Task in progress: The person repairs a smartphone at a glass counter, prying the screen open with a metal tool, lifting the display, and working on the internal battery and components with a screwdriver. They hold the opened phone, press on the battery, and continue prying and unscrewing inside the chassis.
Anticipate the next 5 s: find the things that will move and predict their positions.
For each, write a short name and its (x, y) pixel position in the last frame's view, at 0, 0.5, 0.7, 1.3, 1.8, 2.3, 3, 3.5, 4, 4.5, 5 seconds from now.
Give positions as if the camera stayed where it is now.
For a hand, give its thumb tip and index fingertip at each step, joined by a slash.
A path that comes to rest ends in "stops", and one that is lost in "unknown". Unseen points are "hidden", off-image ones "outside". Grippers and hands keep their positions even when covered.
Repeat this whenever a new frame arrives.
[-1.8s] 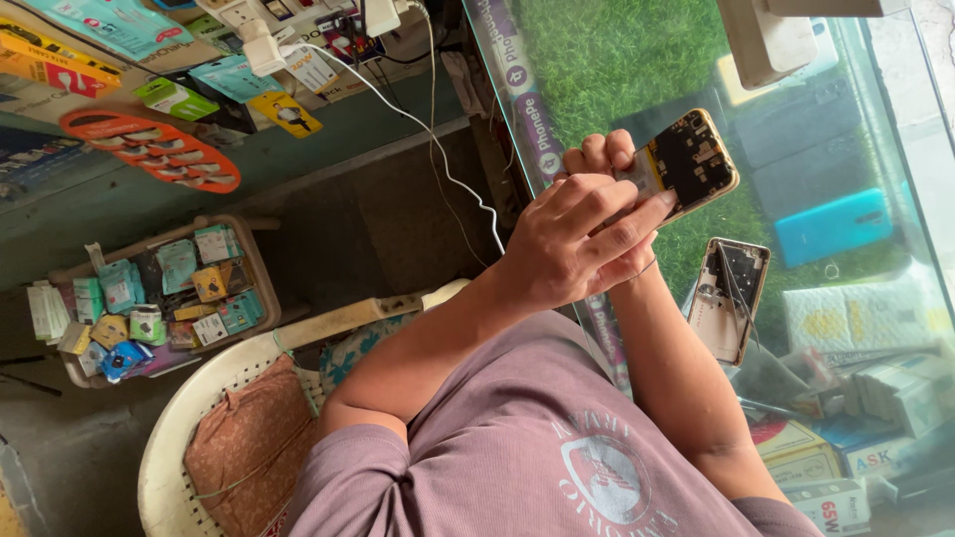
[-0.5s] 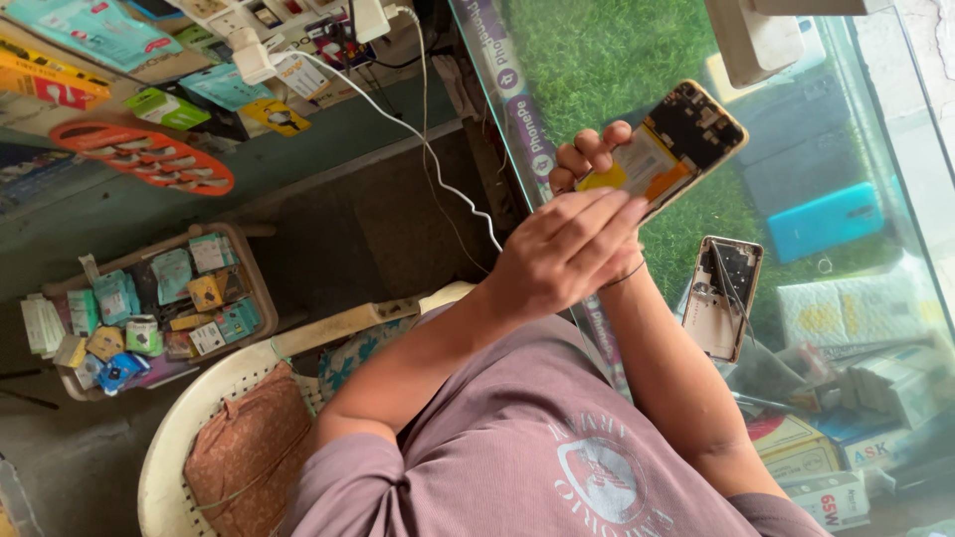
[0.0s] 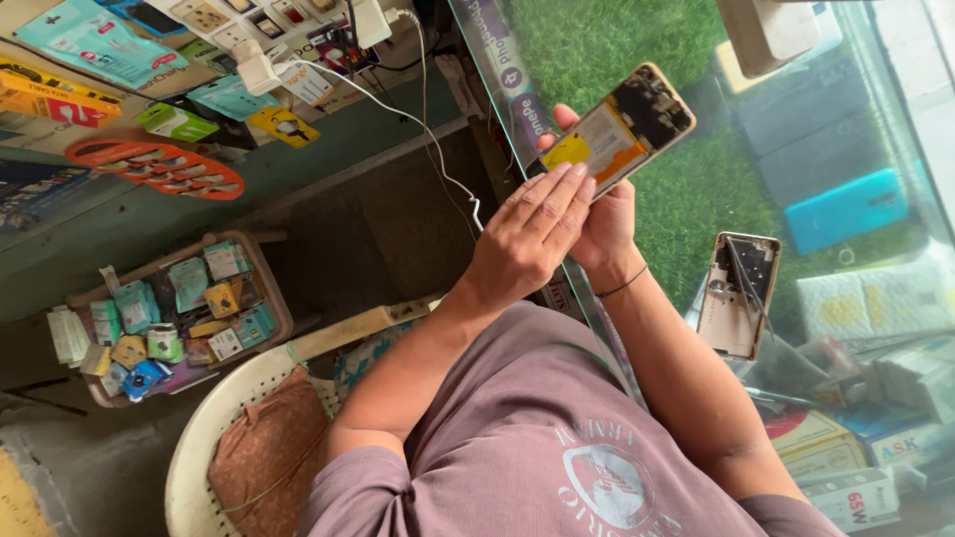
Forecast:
gold smartphone with its back removed: (615, 139) (616, 152) (616, 155) (595, 164) (595, 169) (594, 170) (595, 169) (524, 161) (504, 163) (502, 174) (502, 173)
left hand: (573, 210)/(590, 178) (577, 230)/(596, 203) (581, 229)/(596, 204) (569, 234)/(590, 213) (578, 247)/(602, 221) (579, 247)/(600, 221) (577, 243)/(602, 216) (509, 192)/(492, 130) (517, 184)/(502, 121) (523, 198)/(508, 133) (523, 199)/(510, 133)
right hand: (596, 150)/(564, 114) (605, 163)/(554, 154) (604, 165)/(552, 157) (586, 168)/(531, 170) (587, 170)/(532, 187) (585, 170)/(530, 188) (586, 166)/(531, 186) (546, 169)/(551, 178) (555, 165)/(541, 170) (536, 176)/(537, 180) (533, 181)/(537, 181)

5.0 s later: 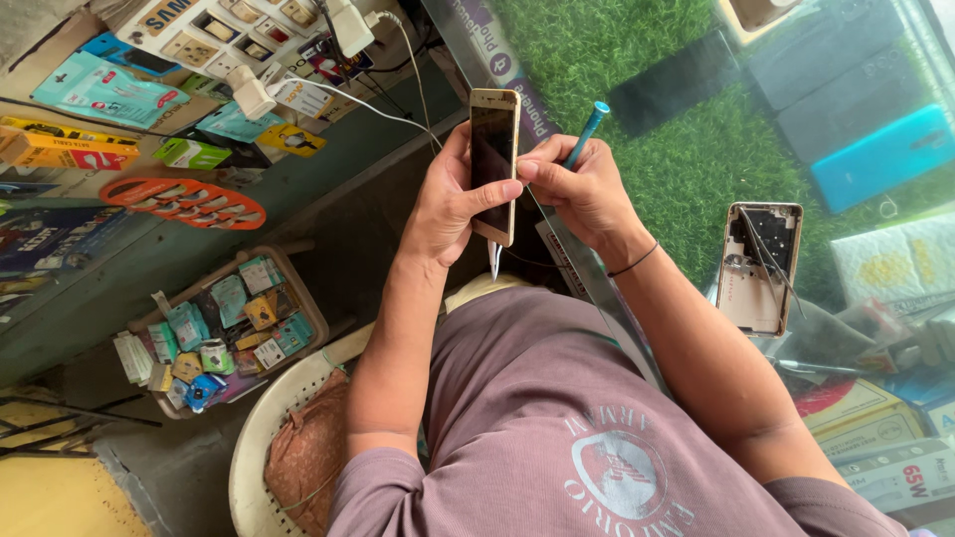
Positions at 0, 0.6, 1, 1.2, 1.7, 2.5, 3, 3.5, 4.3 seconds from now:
gold smartphone with its back removed: (495, 164) (491, 171) (485, 166) (479, 163) stops
blue precision screwdriver: (580, 142) (605, 132) (573, 155) (571, 158) (567, 165) (568, 168) (569, 163) (571, 160) hidden
left hand: (518, 189)/(500, 121) (500, 196)/(506, 123) (496, 187)/(500, 114) (491, 183)/(491, 117) (492, 179)/(483, 119) (498, 180)/(482, 112) stops
right hand: (529, 168)/(534, 167) (625, 105)/(571, 125) (556, 152)/(534, 140) (542, 152)/(528, 143) (536, 158)/(526, 154) (534, 161)/(526, 156) (538, 156)/(530, 154) (542, 154)/(531, 152) unknown

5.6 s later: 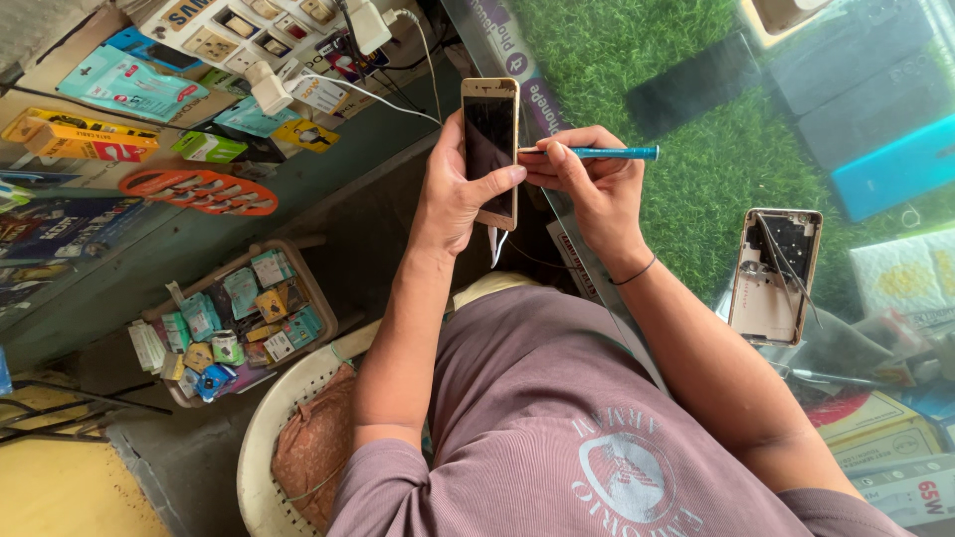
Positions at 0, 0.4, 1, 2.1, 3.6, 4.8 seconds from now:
left hand: (519, 173)/(492, 103) (520, 173)/(492, 102) (521, 171)/(494, 101) (516, 174)/(495, 108) (538, 158)/(483, 97) (536, 153)/(475, 92)
right hand: (559, 146)/(548, 146) (559, 144)/(548, 147) (561, 141)/(550, 144) (560, 143)/(549, 147) (582, 132)/(569, 134) (581, 126)/(566, 130)

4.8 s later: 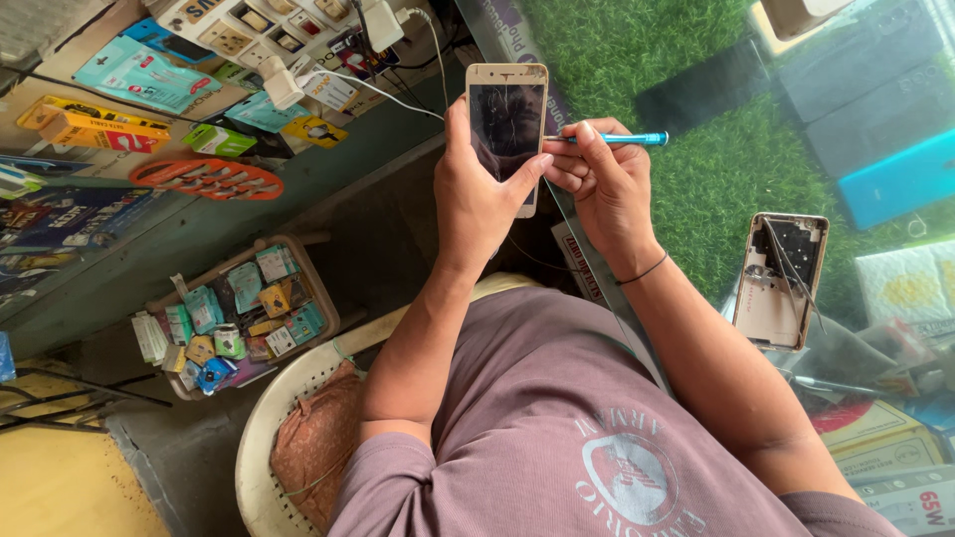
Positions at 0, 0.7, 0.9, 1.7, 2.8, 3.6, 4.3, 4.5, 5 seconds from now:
gold smartphone with its back removed: (506, 140) (506, 139) (506, 137) (507, 136) (493, 132) (465, 125) (560, 99) (571, 96) (573, 94)
blue precision screwdriver: (604, 139) (603, 137) (603, 137) (604, 134) (623, 129) (584, 154) (600, 155) stops
left hand: (545, 154)/(486, 92) (547, 153)/(484, 90) (544, 152)/(484, 89) (547, 151)/(486, 87) (428, 106)/(476, 78) (418, 127)/(500, 72) (485, 163)/(484, 154) (532, 190)/(521, 178) (532, 185)/(524, 176)

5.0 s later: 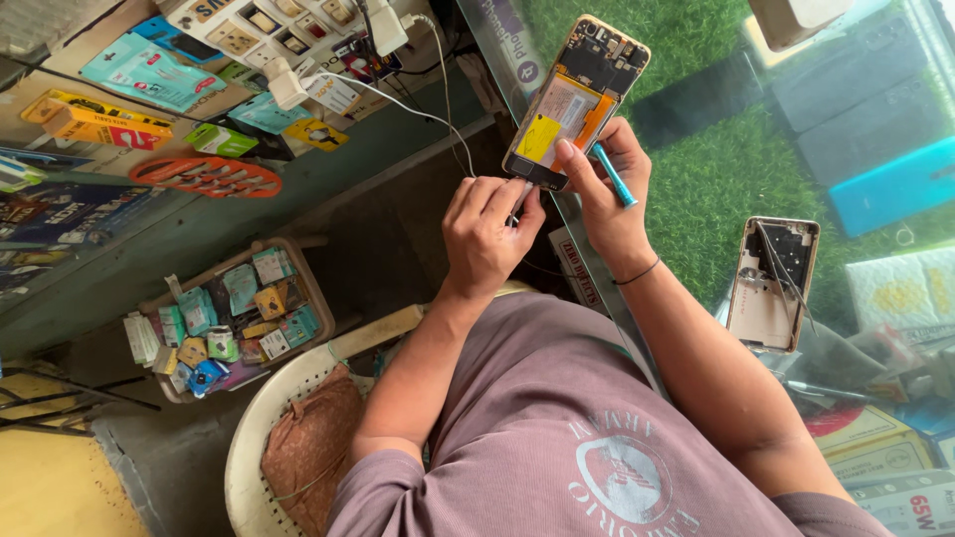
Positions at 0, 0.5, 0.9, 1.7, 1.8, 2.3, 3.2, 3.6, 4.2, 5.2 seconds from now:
gold smartphone with its back removed: (575, 103) (573, 104) (576, 101) (551, 114) (548, 118) (538, 121) (534, 133) stops
blue precision screwdriver: (606, 163) (606, 162) (606, 161) (592, 167) (589, 169) (583, 175) stops
white charging cable: (440, 122) (440, 122) (437, 121) (373, 109) stops
left hand: (532, 191)/(525, 181) (530, 188)/(524, 184) (524, 186)/(520, 184) (518, 139)/(508, 119) (529, 133)/(521, 110) (535, 127)/(505, 85) (493, 113)/(509, 88) (494, 113)/(507, 85) (500, 113)/(493, 88) (495, 118)/(507, 71)
right hand: (563, 144)/(576, 140) (563, 144)/(576, 141) (567, 141)/(578, 137) (548, 156)/(557, 148) (546, 159)/(554, 149) (541, 168)/(547, 159) (547, 171)/(544, 154) (547, 170)/(544, 155) (531, 177)/(539, 168) (538, 170)/(543, 165)

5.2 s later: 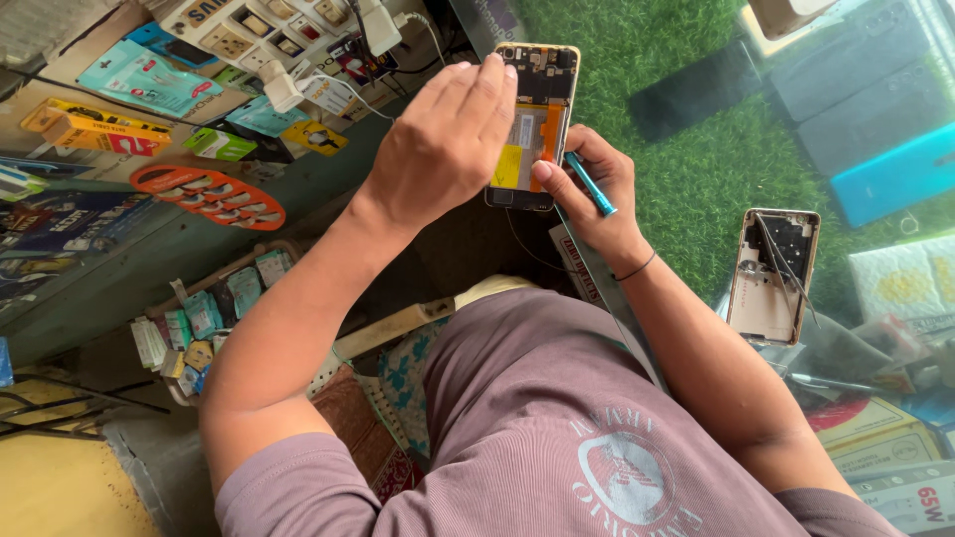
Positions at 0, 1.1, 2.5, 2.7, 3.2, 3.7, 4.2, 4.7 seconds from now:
gold smartphone with its back removed: (530, 128) (528, 124) (533, 150) stops
blue precision screwdriver: (583, 175) (579, 174) (616, 145) stops
left hand: (493, 113)/(504, 65) (512, 103)/(504, 45) (514, 149)/(514, 137) (512, 150)/(515, 139) (492, 137)/(514, 129) (492, 133)/(514, 130) stops
right hand: (537, 165)/(543, 161) (536, 161)/(539, 157) (578, 135)/(593, 119) stops

